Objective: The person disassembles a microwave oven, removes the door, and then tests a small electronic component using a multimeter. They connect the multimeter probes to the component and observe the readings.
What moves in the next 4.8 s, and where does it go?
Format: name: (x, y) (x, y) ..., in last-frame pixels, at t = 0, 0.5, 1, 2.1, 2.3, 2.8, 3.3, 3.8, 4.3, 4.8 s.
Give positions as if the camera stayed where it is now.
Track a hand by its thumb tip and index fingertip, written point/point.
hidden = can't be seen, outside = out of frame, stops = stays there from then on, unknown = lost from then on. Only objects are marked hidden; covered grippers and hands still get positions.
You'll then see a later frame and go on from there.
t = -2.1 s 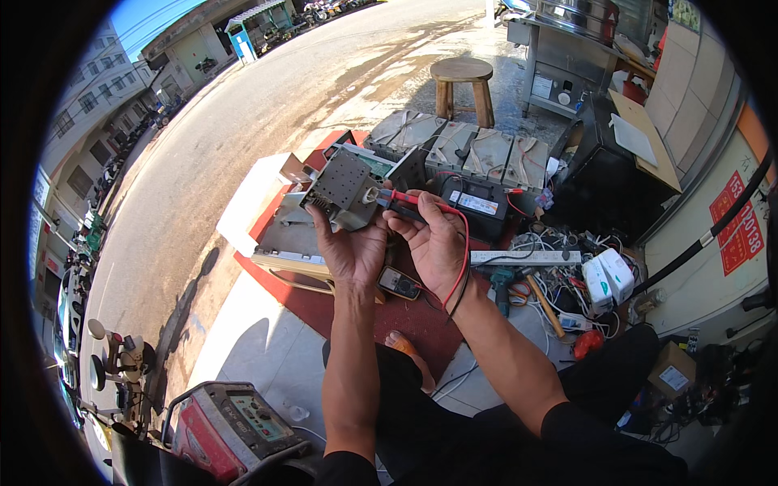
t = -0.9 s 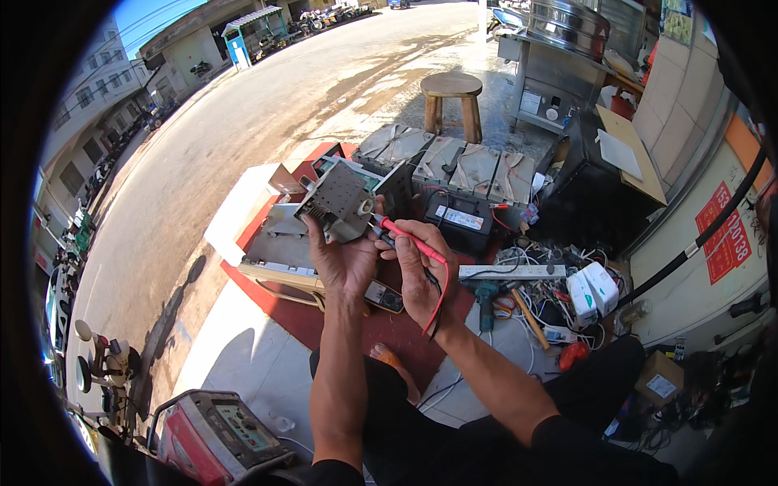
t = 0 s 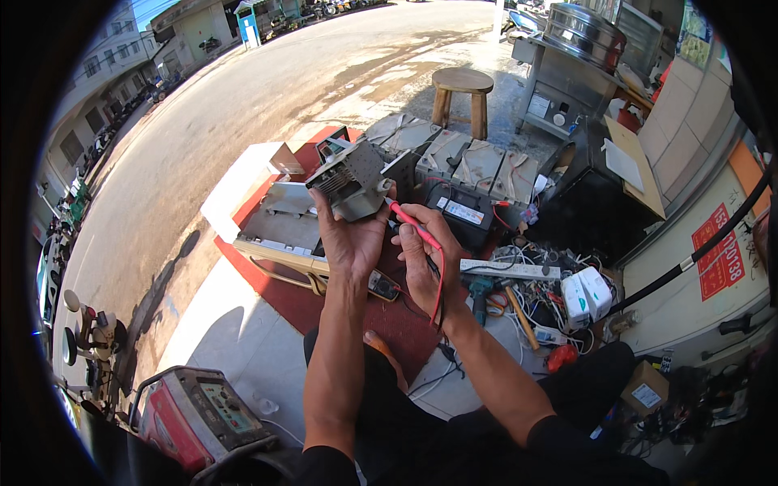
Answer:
metal finned magnetron: (353, 180) (352, 183) (367, 191) (392, 199) (400, 201) (424, 213) (378, 200) (385, 204) (428, 217) (439, 224)
red and black multimeter probes: (411, 222) (422, 222) (482, 317) (557, 288) (554, 259) stops
left hand: (309, 193)/(351, 167) (324, 190)/(348, 171) (345, 185)/(358, 184) (372, 186)/(386, 186) (388, 189)/(383, 193) (411, 197)/(411, 201) (364, 185)/(371, 188) (374, 187)/(374, 190) (433, 213)/(408, 213) (447, 217)/(423, 217)
right hand: (408, 227)/(405, 212) (418, 225)/(417, 211) (466, 325)/(467, 325) (553, 278)/(554, 279) (542, 260)/(548, 254) (482, 239)/(476, 214) (496, 391)/(497, 389) (469, 362)/(470, 360) (459, 223)/(451, 209) (465, 226)/(457, 213)

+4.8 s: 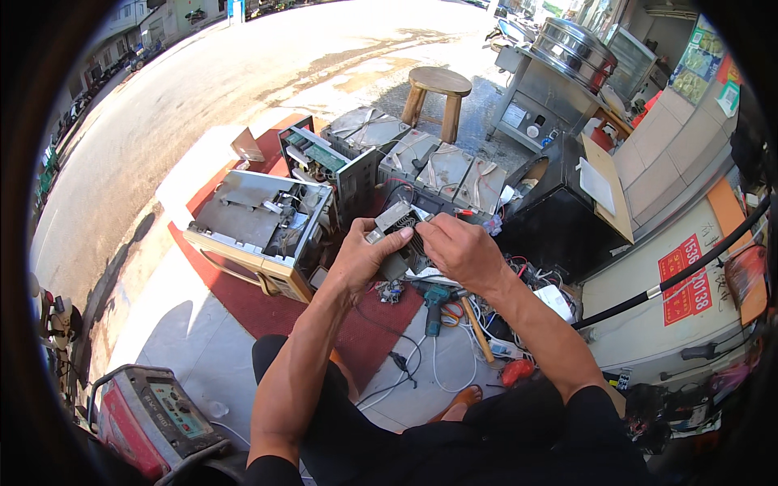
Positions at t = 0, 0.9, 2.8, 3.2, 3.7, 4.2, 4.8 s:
metal finned magnetron: (400, 236) (390, 221) (392, 229) (375, 228) (344, 226) (350, 220) (362, 213)
left hand: (411, 231)/(383, 225) (405, 224)/(373, 216) (399, 225)/(372, 218) (377, 218)/(348, 215) (347, 215)/(319, 214) (350, 210)/(324, 210) (369, 208)/(345, 203)
right hand: (429, 241)/(421, 226) (423, 231)/(413, 219) (422, 231)/(427, 226) (430, 276)/(432, 273) (385, 339)/(387, 335) (406, 243)/(405, 233) (399, 220)/(396, 215)

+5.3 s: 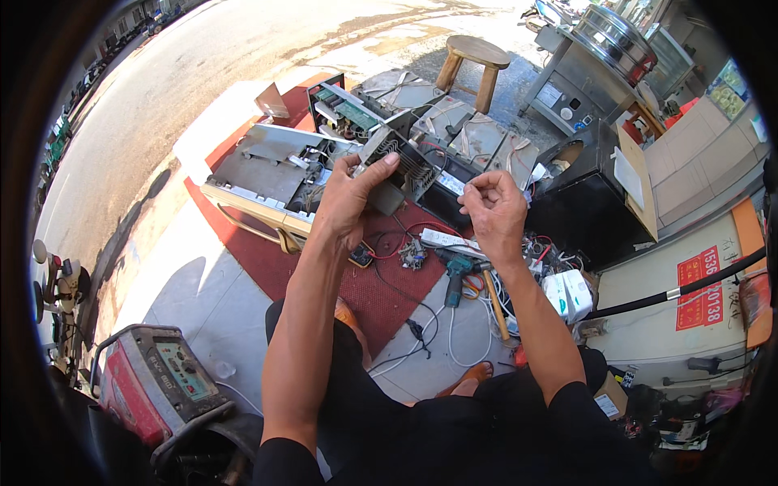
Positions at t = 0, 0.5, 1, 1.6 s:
left hand: (396, 157)/(369, 159) (397, 159)/(365, 159) (399, 163)/(370, 162) (408, 168)/(377, 163)
right hand: (460, 198)/(466, 192) (406, 307)/(408, 303) (431, 172)/(422, 157) (435, 181)/(422, 160)

